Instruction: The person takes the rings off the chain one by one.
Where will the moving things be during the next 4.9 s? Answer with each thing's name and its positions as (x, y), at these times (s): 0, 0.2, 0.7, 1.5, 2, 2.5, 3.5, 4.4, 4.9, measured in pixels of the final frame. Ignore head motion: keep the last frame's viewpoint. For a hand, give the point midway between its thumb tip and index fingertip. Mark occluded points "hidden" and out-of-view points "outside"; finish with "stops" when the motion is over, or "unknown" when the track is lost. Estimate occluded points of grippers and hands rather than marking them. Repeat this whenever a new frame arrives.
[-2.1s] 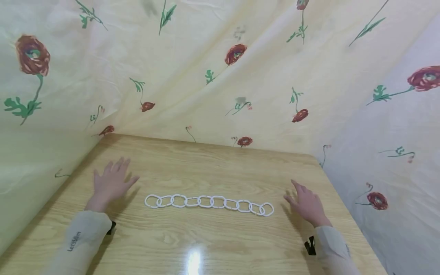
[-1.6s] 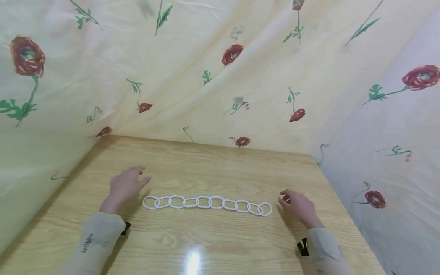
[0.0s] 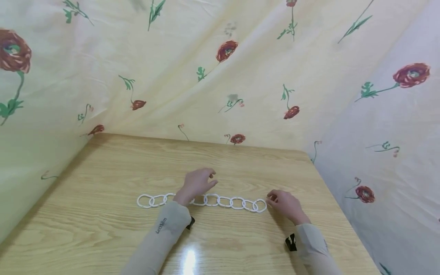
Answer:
white plastic ring: (260, 205) (260, 205) (260, 205) (259, 208) (259, 206) (256, 198) (249, 201) (248, 202) (252, 198)
white plastic ring: (250, 205) (250, 205) (250, 205) (250, 207) (248, 207) (246, 202) (242, 202) stops
left hand: (223, 179) (231, 184) (246, 199) (248, 207) (248, 208) (246, 202) stops
right hand: (274, 201) (274, 201) (274, 203) (271, 206) (272, 205) (268, 194) (256, 193) (256, 193) (261, 191)

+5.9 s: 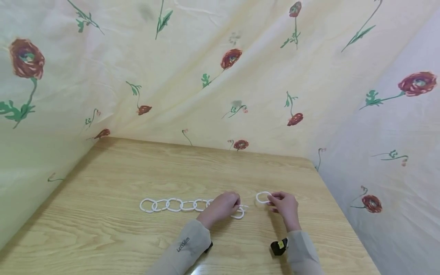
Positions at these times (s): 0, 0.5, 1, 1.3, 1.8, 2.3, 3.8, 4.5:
white plastic ring: (242, 206) (241, 207) (241, 206) (241, 207) (241, 207) (240, 207) (240, 200) (239, 198)
white plastic ring: (237, 213) (237, 213) (236, 213) (236, 213) (236, 213) (235, 213) (233, 209) (230, 203)
right hand: (277, 197) (278, 199) (279, 199) (280, 200) (278, 200) (269, 202) (253, 201) (253, 198)

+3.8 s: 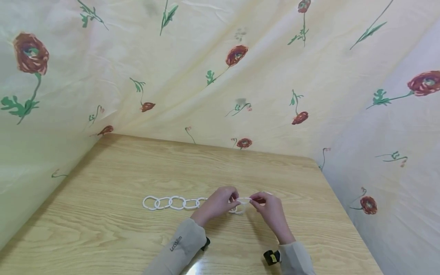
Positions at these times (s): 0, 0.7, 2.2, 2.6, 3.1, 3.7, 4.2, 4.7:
white plastic ring chain: (191, 204) (190, 204) (184, 203) (180, 203) (191, 211) (190, 207) stops
white plastic ring: (243, 199) (243, 197) (237, 192) (232, 193) (231, 190) (229, 187) stops
white plastic ring: (236, 209) (234, 202) (225, 197) (220, 197) (217, 193) stops
left hand: (246, 202) (248, 202) (230, 200) (225, 200) (223, 196) (219, 192) stops
right hand: (257, 201) (257, 197) (251, 193) (247, 194) (245, 191) (243, 187) (241, 184) (239, 183)

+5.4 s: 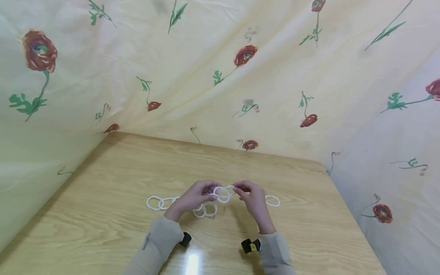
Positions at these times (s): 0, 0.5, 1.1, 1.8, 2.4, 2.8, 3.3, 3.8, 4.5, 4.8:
white plastic ring: (228, 192) (227, 193) (227, 193) (228, 193) (232, 193) (243, 188) (256, 189) (257, 196) stops
right hand: (240, 187) (239, 187) (239, 189) (240, 189) (243, 188) (257, 185) (269, 188) (270, 195) (272, 196) (267, 193)

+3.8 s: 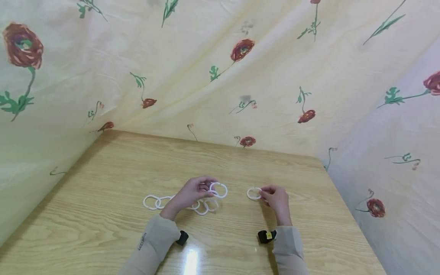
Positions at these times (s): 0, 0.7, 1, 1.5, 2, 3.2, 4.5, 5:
white plastic ring: (219, 190) (219, 190) (219, 190) (219, 190) (220, 190) (221, 190) (227, 186) (230, 186)
right hand: (268, 192) (270, 193) (265, 190) (244, 190) (234, 194) (235, 193) (241, 187) (244, 187)

